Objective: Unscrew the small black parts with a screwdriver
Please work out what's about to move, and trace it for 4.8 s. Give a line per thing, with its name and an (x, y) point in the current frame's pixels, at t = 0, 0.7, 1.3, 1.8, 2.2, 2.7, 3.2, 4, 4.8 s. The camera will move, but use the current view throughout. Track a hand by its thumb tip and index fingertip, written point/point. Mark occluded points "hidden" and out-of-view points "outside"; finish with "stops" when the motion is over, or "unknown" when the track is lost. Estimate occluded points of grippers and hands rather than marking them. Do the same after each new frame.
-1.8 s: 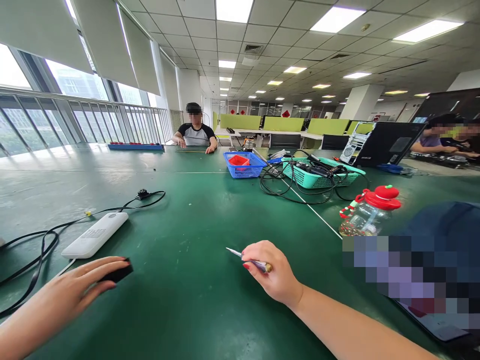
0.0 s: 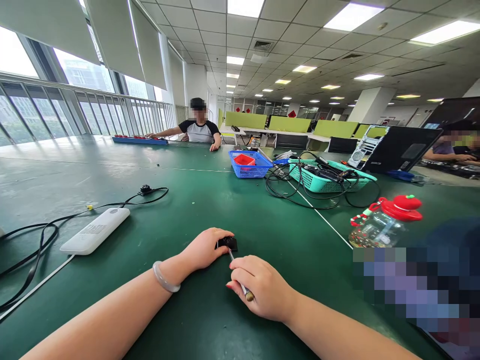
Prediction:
silver screwdriver: (240, 275) (238, 272) (236, 268) (261, 240) (256, 240) (258, 243) (248, 267) (256, 244) (270, 232)
left hand: (227, 248)/(234, 235) (225, 245)/(234, 234) (225, 244)/(233, 231) (226, 247)/(233, 221) (227, 249)/(234, 235) (227, 249)/(234, 234) (227, 251)/(234, 234) (230, 250)/(236, 237) (218, 234)/(223, 233)
right hand: (232, 282)/(233, 285) (228, 278)/(231, 282) (227, 277)/(230, 280) (257, 233)/(254, 241) (251, 230)/(252, 244) (254, 232)/(253, 246) (241, 266)/(239, 274) (253, 235)/(252, 249) (275, 220)/(273, 231)

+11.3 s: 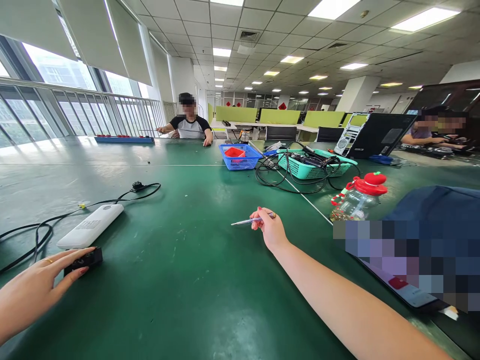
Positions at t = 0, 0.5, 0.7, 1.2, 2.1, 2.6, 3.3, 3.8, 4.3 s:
silver screwdriver: (253, 220) (250, 218) (239, 233) (237, 247) (236, 242) (248, 222) (249, 227) (249, 225) (256, 212)
small black plastic part: hidden (116, 252) (191, 235) (225, 227) (221, 225) (222, 228) stops
right hand: (257, 207)/(256, 219) (246, 215)/(247, 220) (237, 233)/(234, 235) (233, 250)/(229, 254) (235, 248)/(228, 251) (244, 217)/(245, 223) (244, 223)/(246, 231) (246, 221)/(244, 228) (256, 207)/(255, 210)

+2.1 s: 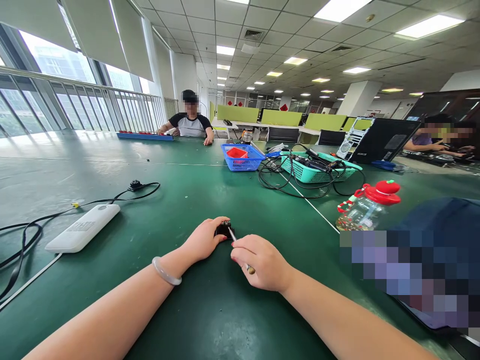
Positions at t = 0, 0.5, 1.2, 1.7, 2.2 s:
silver screwdriver: (241, 251) (254, 230) (255, 235) (255, 233) (262, 219)
left hand: (224, 236)/(229, 219) (225, 240)/(232, 212) (225, 239)/(232, 213) (226, 241)/(234, 215) (219, 227)/(228, 213)
right hand: (240, 257)/(232, 261) (250, 224)/(250, 230) (250, 231)/(251, 239) (252, 229)/(250, 236) (263, 214)/(260, 216)

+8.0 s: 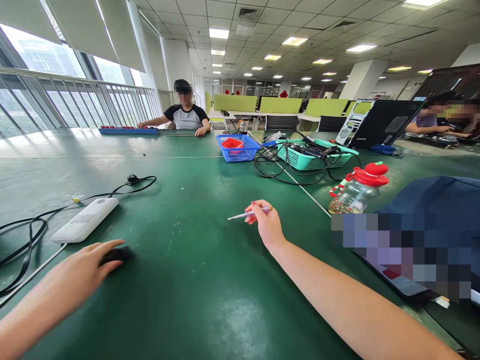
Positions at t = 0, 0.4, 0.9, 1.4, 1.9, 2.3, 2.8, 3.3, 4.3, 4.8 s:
silver screwdriver: (250, 213) (237, 236) (234, 236) (234, 229) (245, 214) (247, 217) (235, 229) (241, 218) (258, 208) (258, 209)
small black plastic part: (118, 256) (220, 216) (221, 218) (219, 217) (220, 220) (220, 219) (220, 220) (220, 220) (225, 220) (219, 248)
left hand: (130, 254)/(135, 238) (217, 220)/(223, 206) (222, 221)/(226, 211) (223, 223)/(226, 204) (221, 227)/(226, 202) (222, 229)/(226, 203) (222, 229)/(227, 203) (223, 226)/(227, 203) (234, 224)/(233, 207) (223, 252)/(228, 244)
right hand: (251, 202)/(249, 211) (231, 238)/(228, 241) (229, 238)/(228, 242) (230, 232)/(228, 237) (243, 207)/(244, 214) (242, 209)/(244, 218) (231, 230)/(231, 234) (238, 217)/(238, 222) (259, 196)/(257, 207) (261, 196)/(260, 204)

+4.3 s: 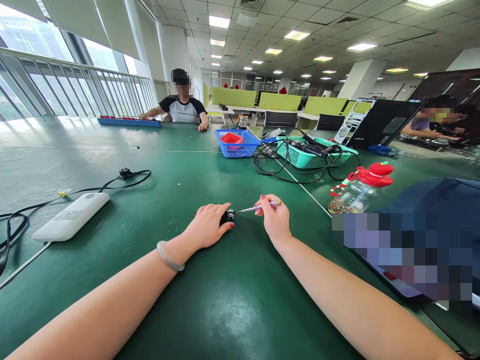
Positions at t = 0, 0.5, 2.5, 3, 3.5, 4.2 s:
silver screwdriver: (259, 207) (259, 208) (252, 212) (253, 211) (253, 212) (248, 219)
small black plastic part: (224, 218) (218, 248) hidden hidden hidden hidden
small black plastic part: hidden hidden (51, 264) (92, 252) (117, 244) (217, 211)
left hand: (234, 223)/(232, 205) (222, 252)/(227, 243) unknown
right hand: (260, 195)/(258, 205) (263, 195)/(261, 202) (255, 199)/(254, 204) (255, 199)/(253, 204) (253, 200)/(251, 206) (246, 215)/(243, 222)

